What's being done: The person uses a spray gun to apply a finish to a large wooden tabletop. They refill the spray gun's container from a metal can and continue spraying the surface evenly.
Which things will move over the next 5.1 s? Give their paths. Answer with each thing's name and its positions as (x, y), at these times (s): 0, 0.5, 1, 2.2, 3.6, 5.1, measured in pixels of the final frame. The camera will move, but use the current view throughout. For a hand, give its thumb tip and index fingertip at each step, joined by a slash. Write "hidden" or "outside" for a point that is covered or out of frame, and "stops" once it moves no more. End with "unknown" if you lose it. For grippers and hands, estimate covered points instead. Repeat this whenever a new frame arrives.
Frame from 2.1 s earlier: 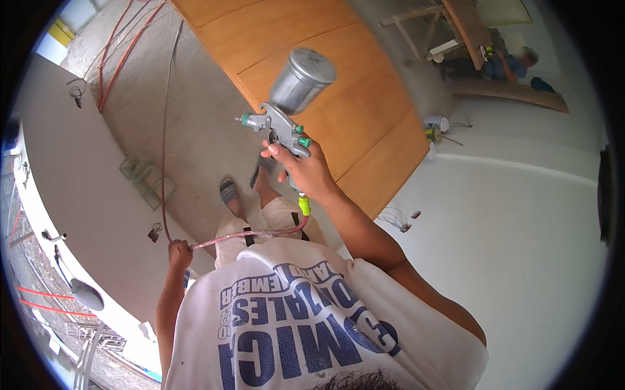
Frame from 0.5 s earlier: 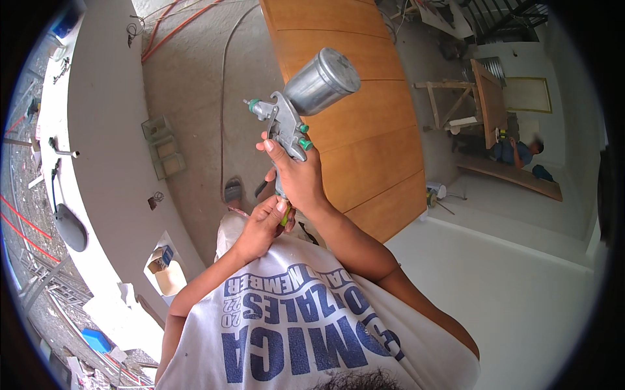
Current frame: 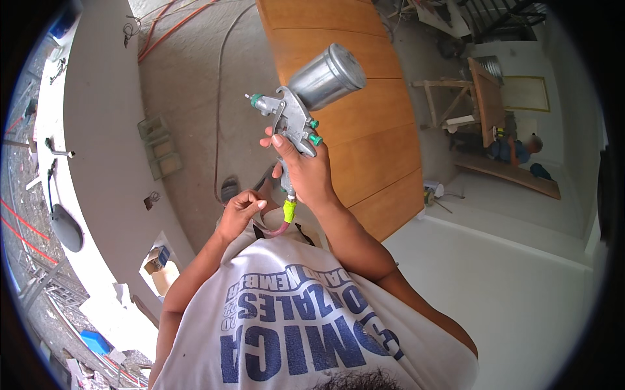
metal spray gun: (295, 119) (380, 137) (353, 151) (415, 137) (453, 149) (318, 162)
round metal spray cup lid: (347, 66) (416, 102) (362, 116) (427, 111) (471, 137) (339, 82)
red air hose: (266, 231) (290, 227) (309, 226) (379, 207) (400, 201) (250, 219)
left hand: (260, 199)/(267, 208) (226, 224)/(220, 221) (241, 218)/(233, 214) (320, 198)/(320, 186) (352, 213)/(350, 207) (169, 182)/(162, 179)
right hand: (277, 136)/(274, 125) (365, 150)/(363, 144) (349, 163)/(350, 151) (410, 144)/(410, 141) (445, 150)/(449, 149) (316, 195)/(313, 148)

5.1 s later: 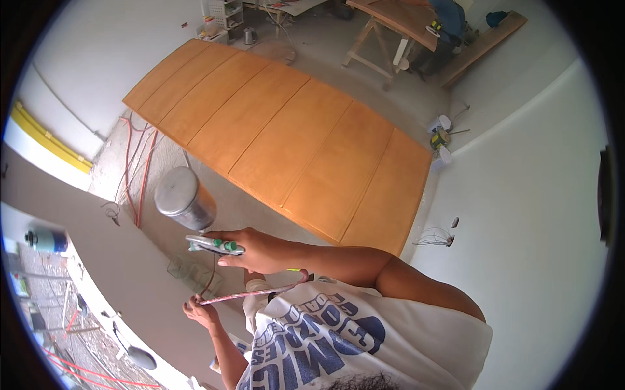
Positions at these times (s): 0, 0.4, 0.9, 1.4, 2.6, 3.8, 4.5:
metal spray gun: (210, 243) (103, 165) (79, 108) (80, 69) (154, 2) outside outside
round metal spray cup lid: (176, 190) (93, 127) (73, 88) (80, 53) outside outside outside
red air hose: (249, 293) (130, 220) (81, 142) (74, 101) (139, 27) outside outside
left hand: (197, 297)/(192, 298) (91, 199)/(90, 203) (62, 135)/(63, 133) (67, 98)/(67, 97) (155, 26)/(160, 25) outside outside
right hand: (223, 265)/(203, 236) (105, 179)/(102, 161) (79, 113)/(79, 107) (78, 74)/(80, 67) (148, 5)/(157, 2) outside outside

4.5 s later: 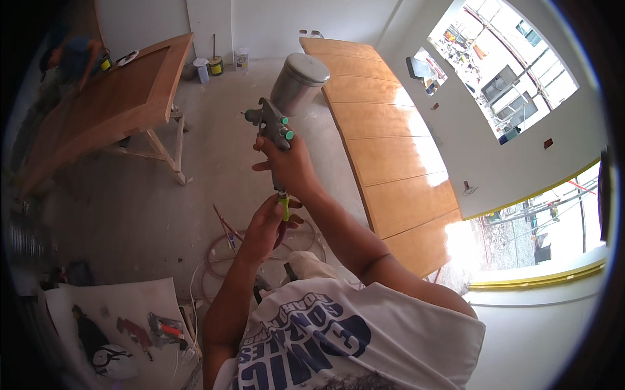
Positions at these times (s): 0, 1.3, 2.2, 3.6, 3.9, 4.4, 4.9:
metal spray gun: (274, 125) (272, 13) outside (241, 0) (227, 16) (225, 35) (230, 57)
round metal spray cup lid: (308, 67) outside outside outside (234, 12) (235, 34) (239, 46)
red air hose: (278, 239) (247, 40) (253, 3) (229, 10) (228, 18) (230, 35) (213, 58)
left hand: (279, 202)/(294, 198) (268, 32)/(269, 35) (253, 3)/(254, 5) (238, 7)/(233, 8) (231, 18)/(225, 16) (227, 36)/(223, 35) (229, 59)/(228, 55)
right hand: (258, 139)/(262, 127) (266, 15)/(272, 14) outside (236, 2)/(242, 0) (228, 16)/(230, 15) (254, 45)/(253, 49) (239, 48)/(237, 45)

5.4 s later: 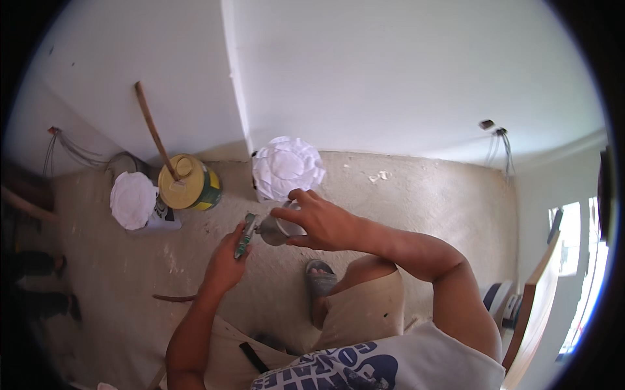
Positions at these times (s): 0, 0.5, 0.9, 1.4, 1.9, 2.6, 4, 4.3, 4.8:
metal spray gun: (247, 233) (279, 232) (288, 250) (247, 231) (215, 222) (231, 245) (217, 220) (228, 215) (238, 206)
round metal spray cup lid: (292, 219) (333, 204) (297, 232) (247, 211) (208, 206) (225, 227) (207, 211) (219, 203) (230, 192)
red air hose: (174, 298) (174, 286) (174, 276) (175, 263) (163, 281) (158, 291) (173, 299) (170, 292) (171, 286)
rectangular metal can: (283, 181) (283, 181) (283, 181) (283, 181) (283, 181) (283, 181) (295, 160) (310, 158) (316, 158)
round white cloth: (288, 168) (288, 168) (288, 168) (288, 168) (295, 152) (151, 167) (152, 174) stops
left hand: (247, 249)/(241, 225) (271, 243)/(281, 218) (276, 259)/(291, 241) (245, 247)/(248, 221) (221, 236)/(217, 214) (232, 258)/(231, 233) (223, 233)/(213, 222) (232, 228)/(225, 209) (242, 219)/(235, 198)
right hand: (292, 244)/(275, 213) (315, 215)/(300, 195) (285, 225)/(281, 231) (328, 144)/(331, 132) (307, 150)/(309, 147) (156, 171)/(155, 162) (306, 182)/(324, 141) (324, 185)/(347, 131) (341, 181)/(365, 119)

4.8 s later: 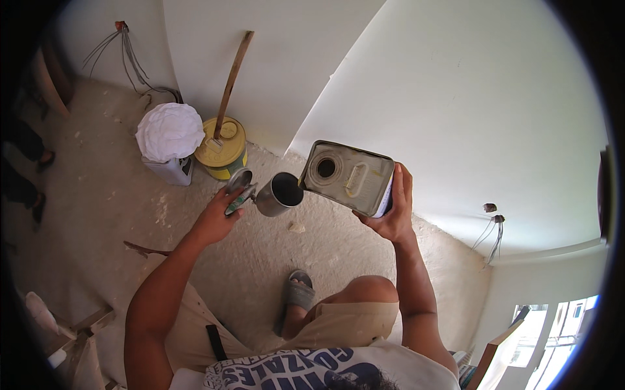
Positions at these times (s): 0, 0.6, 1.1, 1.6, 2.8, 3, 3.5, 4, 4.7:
metal spray gun: (242, 198) (248, 194) (249, 193) (251, 193) (258, 193) (261, 192) (241, 191) (205, 212) (157, 235)
round metal spray cup lid: (239, 181) (244, 176) (244, 175) (247, 175) (254, 175) (258, 174) (239, 171) (204, 190) (154, 206)
red air hose: (145, 250) (143, 245) (142, 245) (144, 244) (149, 240) (150, 239) (147, 244) (140, 256) (107, 280)
rectangular metal can: (349, 178) (354, 181) (358, 182) (362, 182) (367, 183) (370, 183) (346, 185) (310, 173) (312, 179)
left hand: (241, 211)/(242, 189) (247, 207)/(247, 183) (248, 207)/(249, 183) (251, 206)/(251, 182) (258, 205)/(259, 182) (260, 204)/(262, 181) (243, 201)/(241, 179) (213, 223)/(205, 198) (169, 241)/(161, 215)
right hand: (354, 208)/(398, 161) (367, 211)/(402, 165) (372, 213)/(408, 165) (375, 214)/(411, 165) (377, 216)/(413, 166) (377, 217)/(419, 167) (346, 203)/(384, 177) (314, 190)/(346, 168) (299, 169)/(305, 149)

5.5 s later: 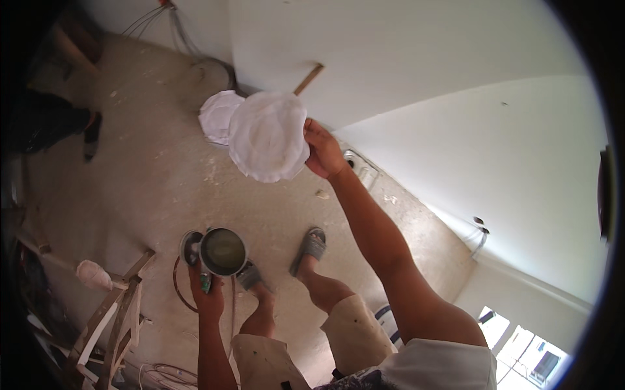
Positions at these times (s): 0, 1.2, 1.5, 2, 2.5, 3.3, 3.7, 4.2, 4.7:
metal spray gun: (205, 271) (322, 351) outside outside outside outside outside outside outside
round metal spray cup lid: (192, 247) (346, 326) outside outside outside outside stops
red air hose: (180, 292) outside outside outside outside outside outside outside outside
round white cloth: (269, 136) (341, 156) stops
left hand: (217, 274)/(202, 256) (316, 365)/(333, 337) outside outside outside outside outside outside outside
right hand: (304, 130)/(296, 126) (394, 330)/(363, 315) outside/(348, 378) outside outside outside stops

